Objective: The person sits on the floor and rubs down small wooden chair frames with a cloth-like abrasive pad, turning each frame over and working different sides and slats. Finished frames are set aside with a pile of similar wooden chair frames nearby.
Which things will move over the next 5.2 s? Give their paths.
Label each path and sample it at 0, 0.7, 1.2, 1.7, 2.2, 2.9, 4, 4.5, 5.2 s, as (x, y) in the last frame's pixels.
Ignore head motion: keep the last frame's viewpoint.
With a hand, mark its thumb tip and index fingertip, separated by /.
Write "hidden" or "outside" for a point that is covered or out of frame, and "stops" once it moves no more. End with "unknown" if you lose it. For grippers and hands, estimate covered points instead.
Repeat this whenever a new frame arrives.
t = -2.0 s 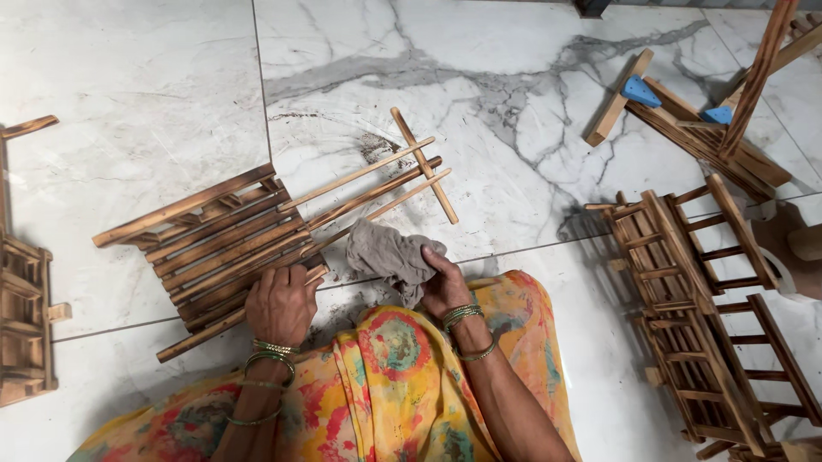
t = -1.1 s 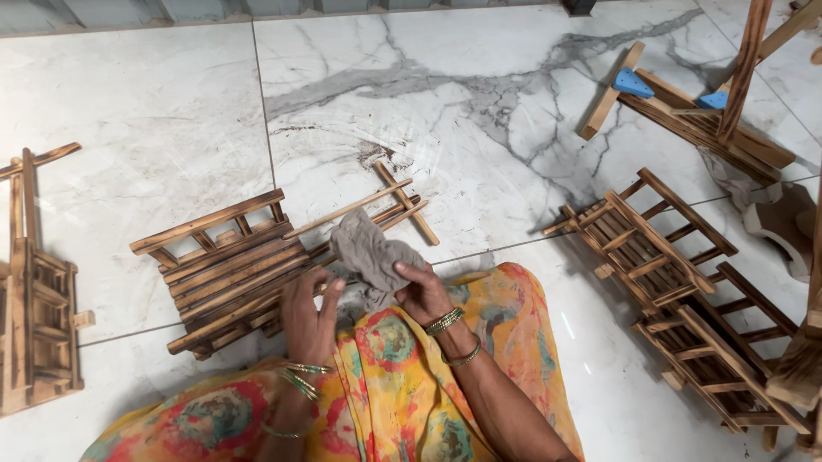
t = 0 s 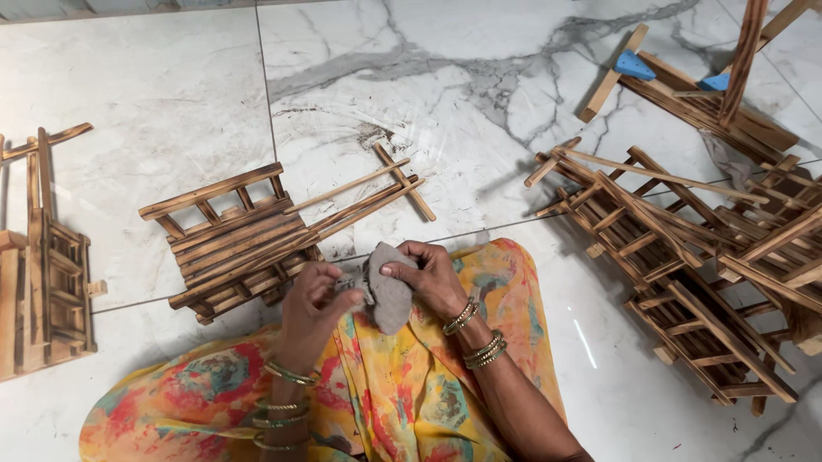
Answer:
grey cloth-like abrasive pad: (389, 287) (384, 284) (376, 286) (396, 259) (375, 297) (350, 324) (275, 288) (297, 280) (383, 249)
slatted wooden frame with long poles: (244, 250) (244, 250) (244, 250) (244, 250) (244, 250) (244, 250) (274, 228) (285, 226) (284, 228)
left hand: (357, 288)/(342, 277) (358, 292)/(364, 298) (355, 293)/(357, 305) (354, 301)/(348, 285) (371, 308)/(366, 294) (363, 322)/(360, 318) (274, 293)/(264, 283) (289, 289)/(282, 267) (289, 284)/(279, 273)
right hand: (382, 269)/(385, 265) (403, 259)/(394, 244) (434, 256)/(435, 232) (401, 266)/(404, 248) (371, 291)/(376, 281) (358, 336)/(348, 298) (287, 289)/(280, 278) (310, 283)/(299, 271) (378, 253)/(380, 242)

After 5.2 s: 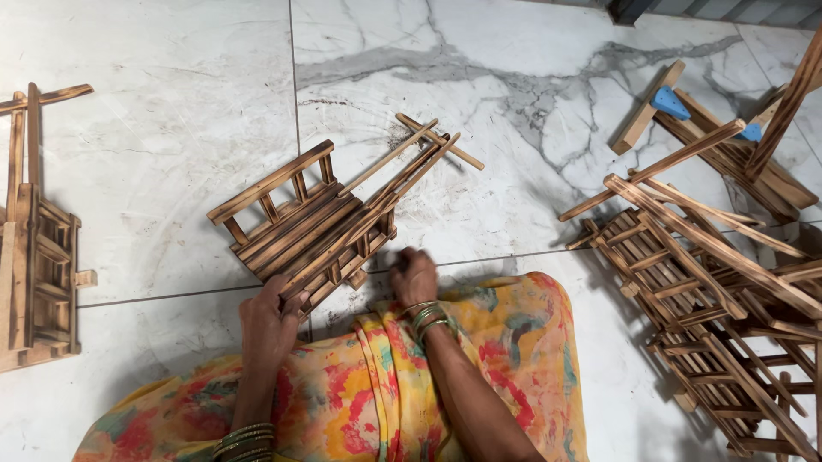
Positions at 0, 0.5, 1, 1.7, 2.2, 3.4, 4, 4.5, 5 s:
grey cloth-like abrasive pad: (399, 262) hidden hidden (359, 277) (348, 280) (297, 287) (258, 258) (359, 202) (330, 225)
slatted wooden frame with long poles: (306, 234) (307, 235) (310, 235) (309, 234) (313, 233) (319, 251) (338, 242) (326, 258) (317, 263)
left hand: (303, 294)/(293, 281) (310, 298)/(301, 285) (312, 296)/(303, 283) (314, 292)/(305, 280) (320, 290)/(308, 277) (358, 339)/(355, 327) (347, 338)/(350, 326) (345, 325)/(341, 310) (344, 328)/(339, 311)
right hand: (394, 266)/(397, 253) (379, 256)/(375, 248) (367, 275)/(348, 254) (364, 287)/(362, 277) (358, 297)/(360, 273) (309, 299)/(295, 287) (270, 258)/(255, 262) (367, 207)/(371, 215) (357, 239)/(349, 235)

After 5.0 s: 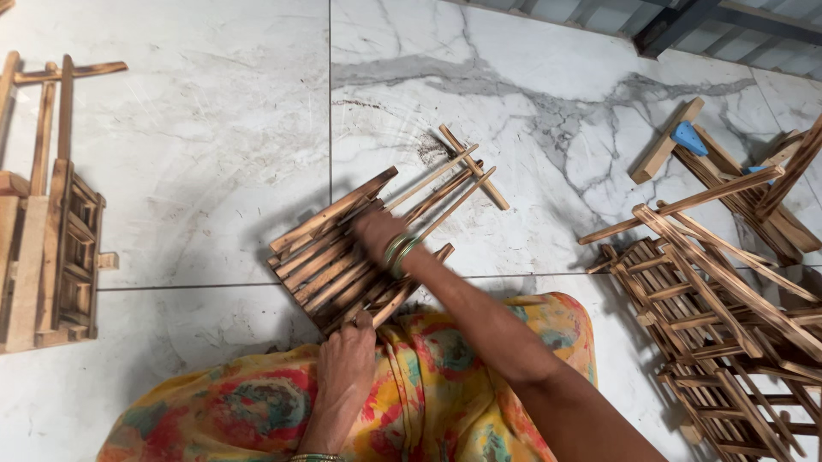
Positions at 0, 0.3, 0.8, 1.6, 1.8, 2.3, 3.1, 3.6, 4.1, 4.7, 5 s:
grey cloth-like abrasive pad: (352, 227) (346, 249) (343, 241) (337, 227) (300, 285) (371, 263) (467, 234) (379, 264) (418, 243) (467, 204) (384, 218)
slatted wooden frame with long poles: (344, 266) (342, 269) (351, 267) (356, 258) (356, 253) (356, 261) (318, 270) (298, 276) (264, 281) (264, 277) (271, 282)
left hand: (362, 333)/(357, 315) (362, 333)/(358, 319) (361, 334)/(358, 319) (364, 332)/(360, 334) (362, 332)/(358, 329) (366, 335)/(363, 331) (377, 321)/(354, 300) (348, 325)/(340, 314) (320, 334)/(319, 311) (320, 328)/(319, 305) (323, 334)/(325, 307)
right hand: (377, 244)/(369, 239) (362, 271)/(359, 260) (384, 259)/(396, 245) (332, 266)/(335, 242) (312, 294)/(303, 271) (329, 281)/(329, 279) (467, 239)/(474, 238) (389, 266)/(384, 255) (418, 245)/(418, 238) (465, 206)/(461, 199) (385, 223)/(379, 215)

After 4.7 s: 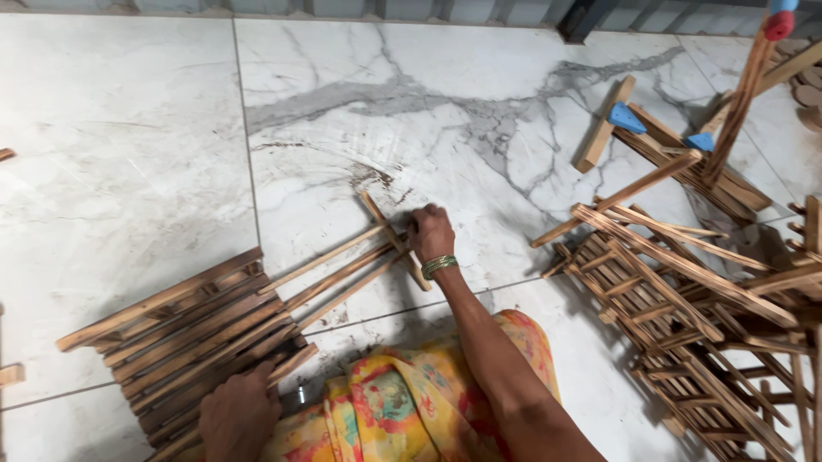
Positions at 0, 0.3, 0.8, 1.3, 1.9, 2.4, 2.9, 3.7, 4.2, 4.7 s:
grey cloth-like abrasive pad: (415, 225) (330, 256) (401, 223) (368, 207) (383, 218) (403, 241) (392, 250) (428, 216) (389, 245) (350, 275)
slatted wooden frame with long poles: (202, 349) (209, 354) (209, 355) (210, 359) (213, 351) (208, 348) (204, 348) (258, 324) (267, 318) (282, 294)
left hand: (273, 390)/(270, 365) (276, 397)/(276, 367) (278, 407)/(276, 371) (277, 406)/(274, 392) (277, 410)/(275, 380) (283, 402)/(277, 363) (277, 399)/(268, 379) (287, 377)/(267, 360) (296, 374)/(271, 359) (289, 362)/(282, 349)
right hand: (413, 227)/(408, 221) (333, 261)/(325, 254) (409, 226)/(396, 225) (369, 208)/(367, 207) (390, 218)/(391, 207) (409, 231)/(408, 234) (403, 249)/(399, 239) (451, 214)/(444, 205) (348, 277)/(342, 289) (347, 269)/(344, 261)

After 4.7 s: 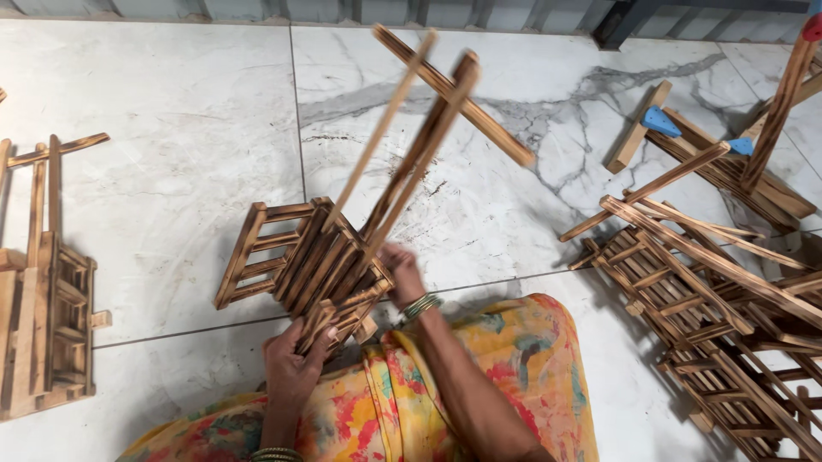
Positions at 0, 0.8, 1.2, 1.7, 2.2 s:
grey cloth-like abrasive pad: (384, 261) (352, 284) (420, 308) (420, 305) (423, 318)
slatted wooden frame with long poles: (327, 267) (315, 280) (297, 257) outside outside
left hand: (331, 327)/(325, 317) (263, 318)/(273, 326) (276, 315)/(281, 304) outside outside
right hand: (382, 255)/(379, 248) (388, 292)/(356, 271) (433, 303)/(428, 289) (434, 302)/(430, 289) (436, 316)/(432, 303)

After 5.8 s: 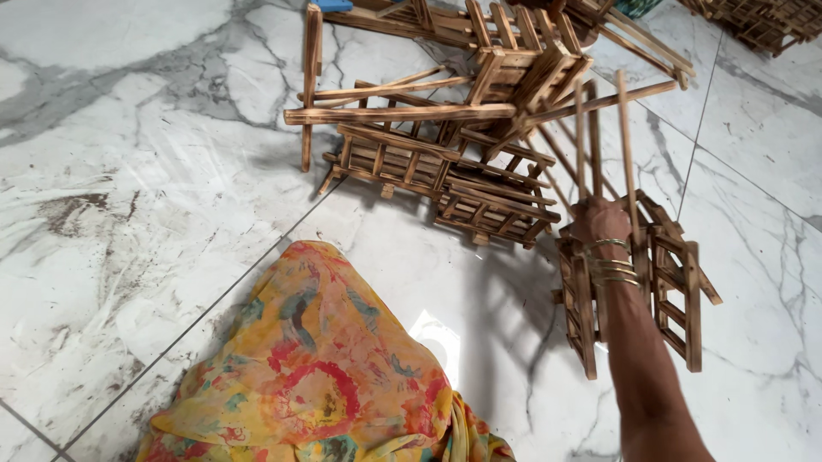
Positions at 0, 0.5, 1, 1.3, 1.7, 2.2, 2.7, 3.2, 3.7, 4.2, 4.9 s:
grey cloth-like abrasive pad: hidden hidden (726, 122) (337, 49) outside (92, 205) (219, 278) (207, 268) (142, 299) (138, 325) (172, 269)
slatted wooden frame with long poles: (632, 276) (665, 299) (722, 216) (385, 163) outside (92, 365) (86, 390) (38, 398) (54, 390) (46, 394) (23, 401)
right hand: (577, 208)/(583, 208) (628, 227)/(624, 228) (700, 85)/(698, 87) outside/(321, 2) outside (20, 176)/(71, 189) (213, 276)/(212, 267) (213, 279)/(200, 258) (140, 305)/(128, 298) (171, 323)/(116, 327) (185, 268)/(173, 269)

